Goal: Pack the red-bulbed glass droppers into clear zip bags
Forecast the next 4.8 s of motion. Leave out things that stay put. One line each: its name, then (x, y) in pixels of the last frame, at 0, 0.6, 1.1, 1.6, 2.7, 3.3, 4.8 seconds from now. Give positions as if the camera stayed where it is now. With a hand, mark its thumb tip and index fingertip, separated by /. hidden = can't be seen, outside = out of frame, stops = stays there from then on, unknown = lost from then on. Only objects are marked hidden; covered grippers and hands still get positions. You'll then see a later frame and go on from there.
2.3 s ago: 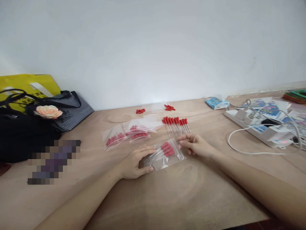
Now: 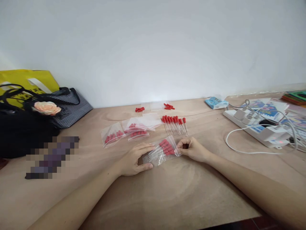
clear zip bag: (163, 152) (166, 155) (208, 151) (206, 127) stops
clear zip bag: hidden hidden hidden (152, 123) (163, 158) (167, 157) (169, 152)
red-bulbed glass dropper: (185, 126) (185, 126) (185, 126) (185, 126) hidden (188, 135) (168, 147)
left hand: (153, 166)/(157, 148) (151, 164)/(156, 149) (150, 144)/(152, 140) (155, 123)/(153, 121) (153, 172)/(155, 151) (154, 173)/(164, 158) (153, 171)/(161, 158)
right hand: (174, 151)/(177, 155) (180, 152)/(185, 151) (218, 139)/(210, 137) (202, 119)/(195, 113) unknown

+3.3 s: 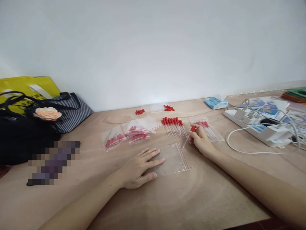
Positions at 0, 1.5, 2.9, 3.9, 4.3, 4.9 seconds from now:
red-bulbed glass dropper: (188, 137) (169, 150) (169, 152) (169, 152) (169, 152) hidden
red-bulbed glass dropper: (183, 128) (183, 128) (191, 134) (189, 136) (178, 141) (167, 151)
right hand: (189, 131)/(190, 126) (177, 146)/(180, 149) (195, 121)/(195, 125) (195, 128)/(196, 131) (185, 135)/(187, 137) (177, 144)/(176, 147)

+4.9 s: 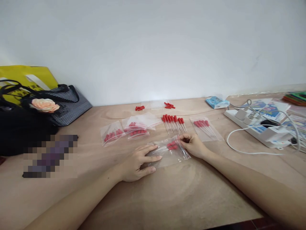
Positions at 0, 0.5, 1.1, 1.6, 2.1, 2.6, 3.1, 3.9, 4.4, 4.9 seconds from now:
red-bulbed glass dropper: (184, 126) (184, 126) (187, 125) (191, 136) (192, 134) (179, 145) (172, 157) (168, 149) hidden hidden
right hand: (177, 141)/(175, 144) (185, 128)/(185, 129) (183, 119)/(184, 121) (195, 123)/(197, 124) (198, 123)/(201, 122) (185, 136)/(190, 136) (181, 155)/(180, 153) (175, 147)/(176, 147) (176, 144)/(179, 145) (179, 123)/(180, 122)

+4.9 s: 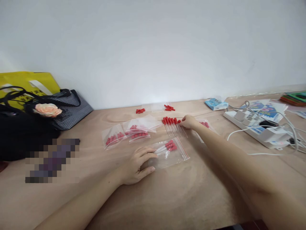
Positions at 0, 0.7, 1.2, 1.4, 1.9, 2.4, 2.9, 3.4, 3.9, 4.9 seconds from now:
red-bulbed glass dropper: (182, 127) (194, 134) (185, 140) (179, 147) (172, 152) hidden hidden hidden hidden hidden
red-bulbed glass dropper: hidden (178, 126) (178, 126) (178, 126) (178, 126) (178, 126) (178, 126) (187, 128) (191, 140) (180, 154)
left hand: (153, 169)/(158, 159) (151, 169)/(161, 162) (151, 169)/(161, 163) stops
right hand: (180, 125)/(181, 124) (194, 127)/(198, 122) (187, 136)/(192, 134) (182, 148)/(186, 144) (182, 152)/(181, 149) (181, 150)/(181, 149) (174, 119)/(176, 120) (186, 114)/(186, 120) (197, 126)/(197, 130) (189, 152)/(186, 150)

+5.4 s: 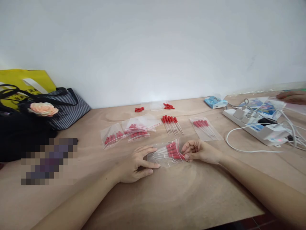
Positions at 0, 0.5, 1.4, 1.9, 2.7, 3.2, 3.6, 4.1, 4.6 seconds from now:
clear zip bag: (167, 153) (167, 155) (181, 138) (202, 125) (198, 125) stops
clear zip bag: hidden hidden hidden (150, 123) (157, 151) (156, 154) (154, 154) (154, 152) (158, 153)
right hand: (185, 158)/(183, 153) (179, 160)/(185, 156) (191, 127)/(194, 129) (207, 122)/(214, 122) (184, 138)/(183, 134) (177, 161)/(171, 158) (175, 173)/(166, 158) (174, 164)/(164, 160) (178, 168)/(169, 159)

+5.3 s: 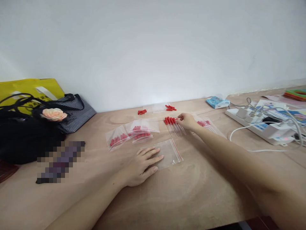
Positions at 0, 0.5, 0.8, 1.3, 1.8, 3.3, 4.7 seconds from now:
clear zip bag: (165, 154) (166, 154) (166, 154) (167, 154) (167, 155) (173, 154) (173, 154)
red-bulbed glass dropper: (180, 125) (180, 124) (188, 130) (181, 139) (171, 153) (172, 154) (174, 152)
left hand: (156, 168)/(164, 158) (157, 169)/(164, 157) (157, 168)/(161, 151) (154, 170)/(164, 160) (159, 171)/(169, 163) (158, 178)/(166, 166) (155, 173)/(161, 168)
right hand: (177, 121)/(178, 120) (177, 117)/(177, 117) (191, 117)/(193, 116) (186, 130)/(188, 131) (179, 153)/(181, 151) (177, 149)/(183, 149) (176, 119)/(179, 119)

